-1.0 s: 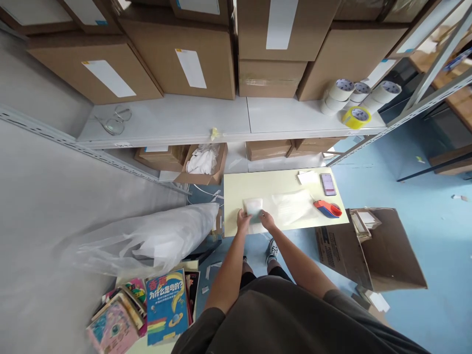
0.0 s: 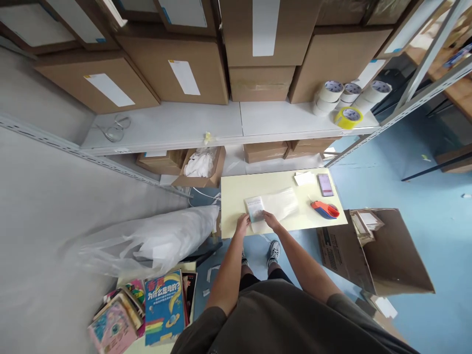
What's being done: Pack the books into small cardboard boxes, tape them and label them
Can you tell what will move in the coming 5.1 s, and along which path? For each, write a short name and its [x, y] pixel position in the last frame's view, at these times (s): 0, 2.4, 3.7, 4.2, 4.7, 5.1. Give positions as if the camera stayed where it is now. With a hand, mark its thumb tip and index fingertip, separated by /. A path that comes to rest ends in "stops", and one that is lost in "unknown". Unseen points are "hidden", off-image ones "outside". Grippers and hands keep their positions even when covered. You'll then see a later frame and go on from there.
small book in white foam wrap: [256, 209] [231, 193] hidden hidden hidden hidden
left hand: [249, 213]/[249, 215] [221, 196]/[225, 196] outside unknown

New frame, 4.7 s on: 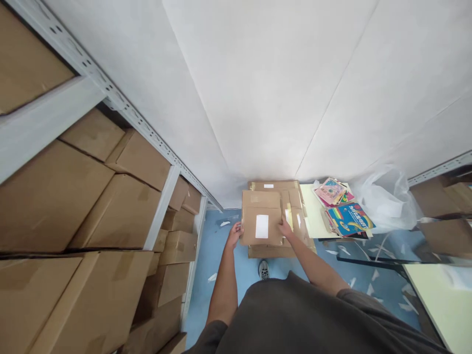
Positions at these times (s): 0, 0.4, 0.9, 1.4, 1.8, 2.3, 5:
small cardboard box with white label: [262, 218] [306, 207] outside outside outside outside outside
left hand: [246, 228]/[243, 223] [279, 214]/[274, 207] [400, 239]/[388, 226] outside [471, 289]/[466, 282] outside outside

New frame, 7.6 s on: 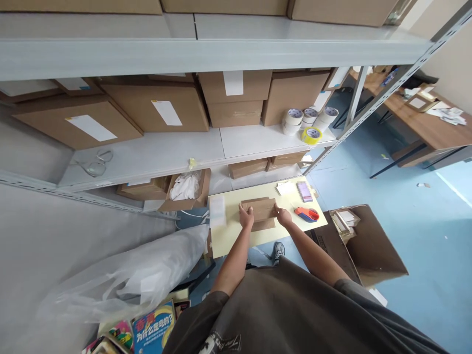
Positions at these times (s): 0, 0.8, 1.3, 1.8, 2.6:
small cardboard box with white label: [259, 212] [267, 212] [269, 212] [270, 215] [274, 220]
orange and blue tape dispenser: [307, 214] [303, 212] [301, 211] [274, 210] [277, 209]
left hand: [250, 207]/[240, 204] [256, 206]/[246, 203] [258, 207]/[248, 203] [260, 207]/[251, 202] [267, 202]/[267, 206]
right hand: [275, 211]/[274, 204] [313, 207]/[311, 199] [304, 214]/[304, 211] [281, 215]/[279, 207] [282, 216]/[279, 211]

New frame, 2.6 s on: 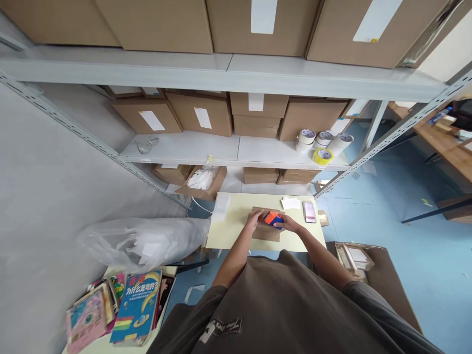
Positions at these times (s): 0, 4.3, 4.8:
small cardboard box with white label: [266, 227] [265, 213] [267, 203]
orange and blue tape dispenser: [274, 219] [307, 232] [307, 232]

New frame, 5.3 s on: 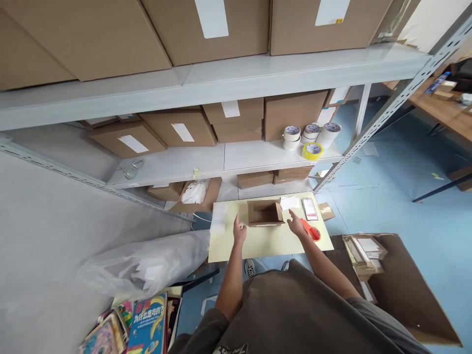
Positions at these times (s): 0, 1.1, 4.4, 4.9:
left hand: [249, 224]/[239, 212] [264, 228]/[257, 225] [251, 219]/[243, 213] [262, 231]/[260, 219]

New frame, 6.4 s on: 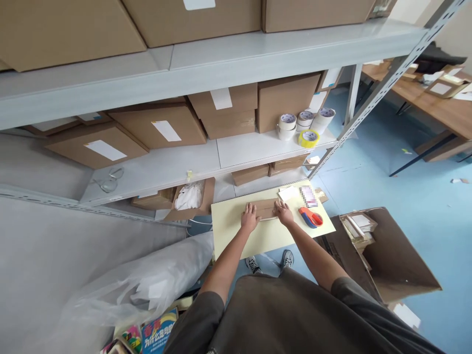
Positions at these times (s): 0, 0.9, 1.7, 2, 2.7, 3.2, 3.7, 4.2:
small cardboard box with white label: [263, 209] [270, 211] [272, 215] stops
orange and blue tape dispenser: [310, 218] hidden [277, 210] [280, 209] [282, 210] [288, 209] [288, 211] [285, 209]
left hand: [259, 216]/[257, 205] [265, 221]/[260, 207] [269, 226]/[264, 207] [268, 218]/[264, 205] [270, 206]/[271, 208] [247, 209]/[249, 212] unknown

